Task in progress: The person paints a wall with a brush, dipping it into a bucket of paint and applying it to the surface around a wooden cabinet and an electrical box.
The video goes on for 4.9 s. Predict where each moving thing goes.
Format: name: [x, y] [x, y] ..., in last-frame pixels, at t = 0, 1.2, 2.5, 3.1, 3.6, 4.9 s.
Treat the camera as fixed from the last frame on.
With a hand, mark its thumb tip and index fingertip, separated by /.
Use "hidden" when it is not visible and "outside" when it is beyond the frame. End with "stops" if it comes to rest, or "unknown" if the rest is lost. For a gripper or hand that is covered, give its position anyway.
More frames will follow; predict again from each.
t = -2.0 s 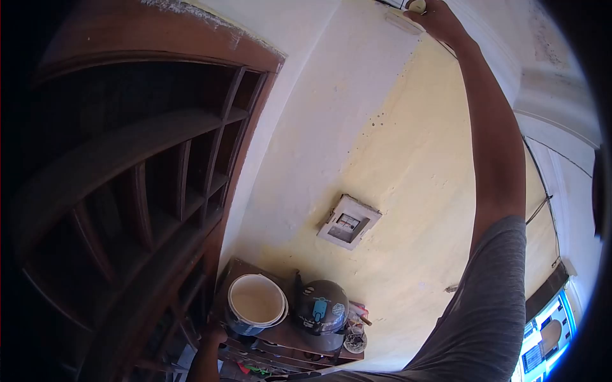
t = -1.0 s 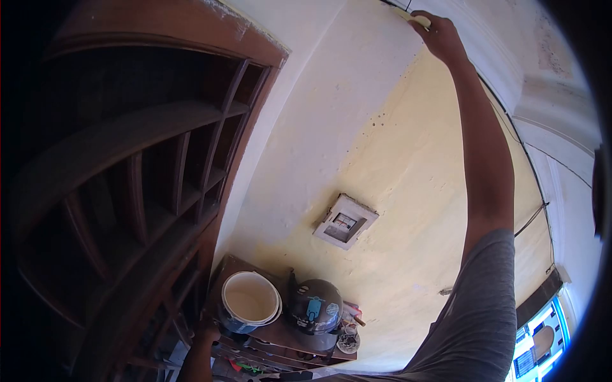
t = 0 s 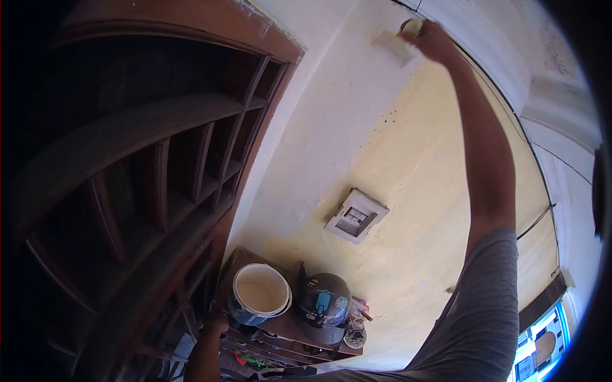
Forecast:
paintbrush with pale yellow handle: [403, 41] [350, 84] [328, 164] [379, 70] [363, 82] [349, 79]
right hand: [402, 35]/[406, 35] [342, 85]/[353, 73] [329, 169]/[327, 165] [373, 72]/[380, 69] [372, 76]/[372, 77] [341, 84]/[345, 73]

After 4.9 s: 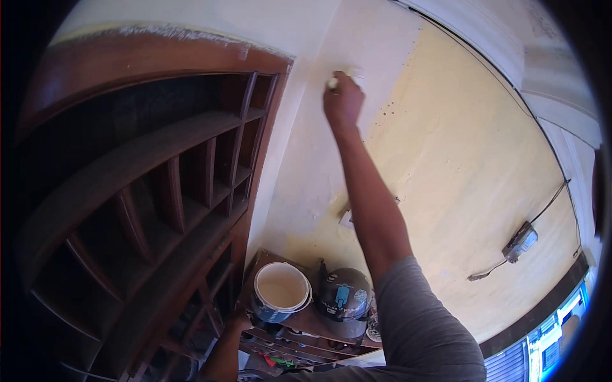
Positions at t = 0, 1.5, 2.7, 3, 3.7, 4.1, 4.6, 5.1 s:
paintbrush with pale yellow handle: [338, 79] [388, 48] [405, 9] [378, 67] [390, 51] [377, 25] [378, 17] [381, 11]
right hand: [331, 84]/[334, 73] [387, 41]/[387, 39] [402, 15]/[401, 14] [386, 74]/[375, 68] [386, 46]/[387, 45] [384, 33]/[374, 27] [382, 24]/[374, 17] [392, 23]/[379, 14]

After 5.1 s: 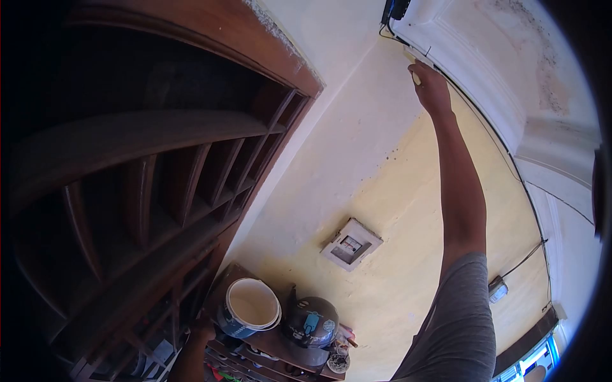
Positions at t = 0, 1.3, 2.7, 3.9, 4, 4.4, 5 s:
paintbrush with pale yellow handle: [413, 65] [403, 63] [410, 81] [375, 129] [352, 167] [414, 118] [324, 218]
left hand: [210, 333]/[204, 313] [211, 333]/[206, 315] [210, 333]/[205, 314] [204, 331]/[203, 313] [207, 332]/[204, 322] [201, 369]/[194, 367] [227, 361]/[224, 356]
right hand: [418, 78]/[411, 67] [407, 75]/[398, 66] [410, 82]/[410, 81] [362, 139]/[356, 137] [339, 180]/[338, 179] [413, 115]/[412, 113] [310, 233]/[308, 231]

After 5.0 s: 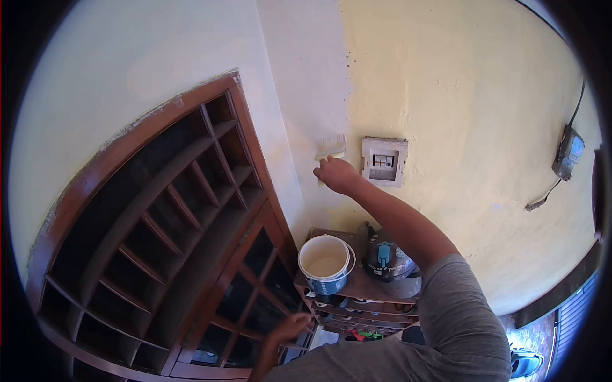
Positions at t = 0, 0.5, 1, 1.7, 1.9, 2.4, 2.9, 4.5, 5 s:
paintbrush with pale yellow handle: [329, 156] [323, 191] [322, 146] [333, 184] [329, 145] [322, 65] [334, 184] hidden [336, 173]
left hand: [310, 318]/[311, 315] [312, 191]/[326, 198] [318, 146]/[327, 160] [331, 179]/[336, 191] [327, 139]/[335, 149] [328, 49]/[336, 57] [336, 182]/[340, 193] unknown
right hand: [323, 176]/[323, 175] [321, 216]/[316, 210] [415, 84]/[417, 65] [444, 69]/[456, 53] stops

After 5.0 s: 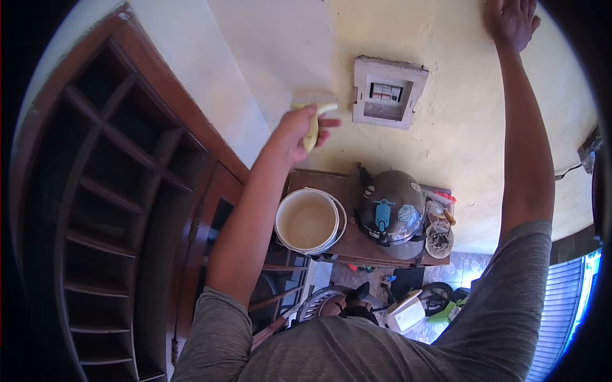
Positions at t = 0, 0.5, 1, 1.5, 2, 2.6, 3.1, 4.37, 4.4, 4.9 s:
paintbrush with pale yellow handle: [314, 112] outside [311, 109] outside [306, 75] outside [305, 84] [308, 130] [309, 134] [308, 128]
left hand: [312, 107]/[325, 115] outside [310, 101]/[322, 110] unknown

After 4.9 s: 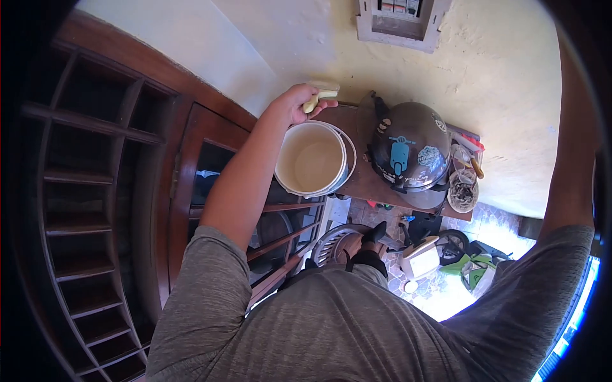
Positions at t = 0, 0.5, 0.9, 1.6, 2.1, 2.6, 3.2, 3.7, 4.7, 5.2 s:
paintbrush with pale yellow handle: [299, 48] [295, 40] [251, 89] [289, 210] [328, 211] [304, 167] [319, 163] [320, 162] [324, 172] [325, 170]

